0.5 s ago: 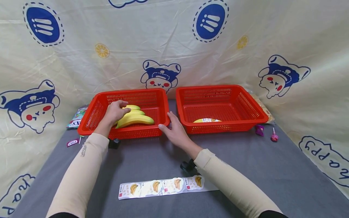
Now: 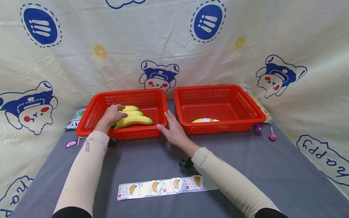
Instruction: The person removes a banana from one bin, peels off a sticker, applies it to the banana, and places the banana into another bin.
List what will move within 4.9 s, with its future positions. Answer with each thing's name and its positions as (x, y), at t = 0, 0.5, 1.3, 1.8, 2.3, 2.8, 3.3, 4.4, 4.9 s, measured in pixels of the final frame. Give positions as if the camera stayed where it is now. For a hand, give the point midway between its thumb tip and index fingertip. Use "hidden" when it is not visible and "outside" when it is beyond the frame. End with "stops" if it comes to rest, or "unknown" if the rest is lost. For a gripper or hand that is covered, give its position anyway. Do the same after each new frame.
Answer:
yellow banana: (133, 120) (133, 120) (135, 120) (137, 118) (136, 100) (134, 104) (140, 141) (174, 150) (174, 152)
left hand: (134, 111) (133, 117) (137, 121) (136, 118) (133, 104) (133, 111) (138, 143) (173, 150) (175, 151)

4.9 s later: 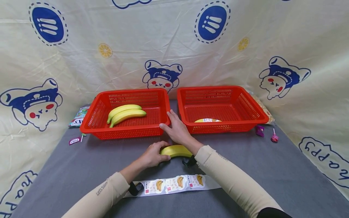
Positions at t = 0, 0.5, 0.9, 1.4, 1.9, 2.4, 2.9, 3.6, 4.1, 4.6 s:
left hand: (177, 150) (174, 147) (177, 156) (184, 175) (188, 181) stops
right hand: (171, 118) (172, 120) (182, 138) (196, 165) (202, 176) (201, 178) (202, 179) stops

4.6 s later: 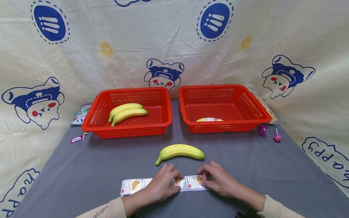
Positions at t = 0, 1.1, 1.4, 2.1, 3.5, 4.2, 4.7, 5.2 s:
white banana-print sticker: (195, 182) (201, 182) (201, 170) (189, 161) (183, 147) stops
left hand: (188, 182) (188, 182) (188, 174) (188, 162) (182, 147) stops
right hand: (205, 178) (210, 177) (209, 168) (200, 160) (193, 147) (193, 148) (190, 146) (190, 146)

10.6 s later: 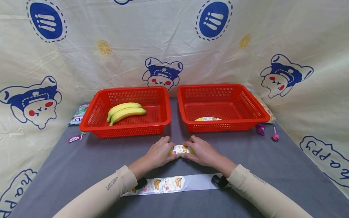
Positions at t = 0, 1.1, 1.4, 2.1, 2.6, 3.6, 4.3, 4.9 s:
yellow banana: (180, 150) (179, 151) (179, 151) (179, 151) (179, 151) (200, 110) (208, 105) (209, 111)
white banana-print sticker: (182, 150) (182, 150) (182, 150) (182, 150) (181, 150) (201, 108) (210, 104) (211, 109)
left hand: (183, 151) (175, 152) (174, 152) (173, 152) (173, 152) (190, 115) (201, 107) (205, 113)
right hand: (188, 150) (196, 152) (209, 138) (228, 124) (233, 122) stops

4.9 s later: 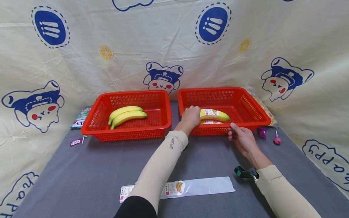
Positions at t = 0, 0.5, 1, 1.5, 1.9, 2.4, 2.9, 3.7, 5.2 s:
left hand: (206, 116) (206, 117) (205, 117) (205, 114) (203, 113) (184, 112) (150, 108) (124, 108) (130, 121)
right hand: (234, 126) (234, 126) (234, 125) (234, 125) (231, 127) (214, 131) (190, 128) (172, 119) (170, 120)

